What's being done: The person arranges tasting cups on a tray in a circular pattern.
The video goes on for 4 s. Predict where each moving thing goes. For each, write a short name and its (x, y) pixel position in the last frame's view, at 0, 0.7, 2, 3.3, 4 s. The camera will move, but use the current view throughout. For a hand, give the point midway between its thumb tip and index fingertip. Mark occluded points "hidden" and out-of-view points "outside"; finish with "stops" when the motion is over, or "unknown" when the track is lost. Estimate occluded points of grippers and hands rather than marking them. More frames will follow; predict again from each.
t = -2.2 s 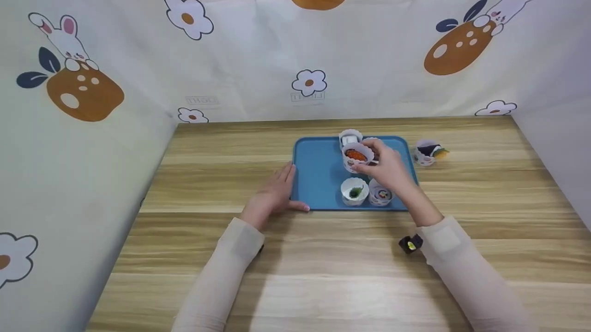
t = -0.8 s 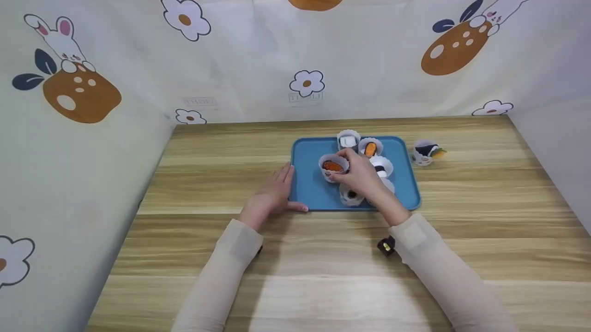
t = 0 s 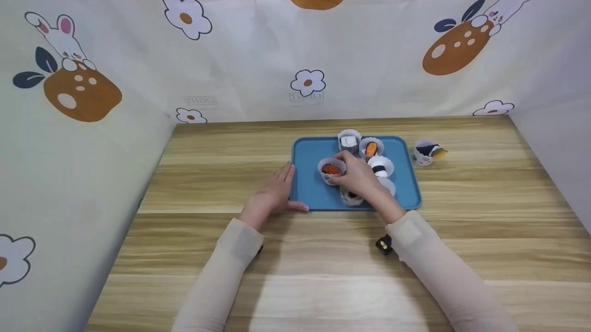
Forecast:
right hand: (329, 170) (328, 172) (341, 165) (383, 142) (402, 133)

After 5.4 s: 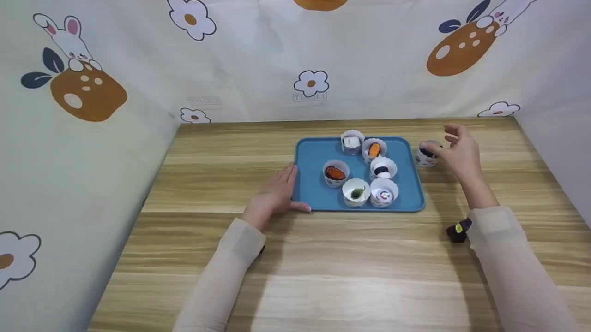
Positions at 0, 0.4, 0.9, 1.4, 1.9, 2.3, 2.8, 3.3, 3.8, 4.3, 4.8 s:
paper cup with black seaweed hand roll: (428, 154) (428, 154) (428, 154) (430, 154) (429, 153) (430, 152) (429, 146) (415, 136) (392, 135) (368, 135) (348, 137)
right hand: (431, 136) (429, 142) (427, 146) (427, 150) (428, 150) (429, 148) (427, 142) (413, 133) (389, 132) (365, 133) (343, 136)

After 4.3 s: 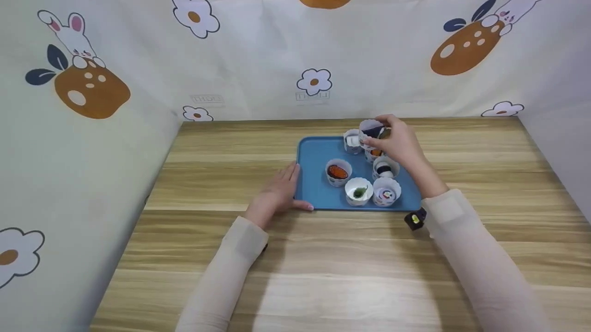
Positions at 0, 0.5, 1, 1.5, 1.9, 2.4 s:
paper cup with black seaweed hand roll: (371, 134) (351, 136) (340, 141) (335, 146) (337, 149) (338, 152)
right hand: (367, 132) (346, 135) (334, 139) (331, 145) (332, 148) (334, 152)

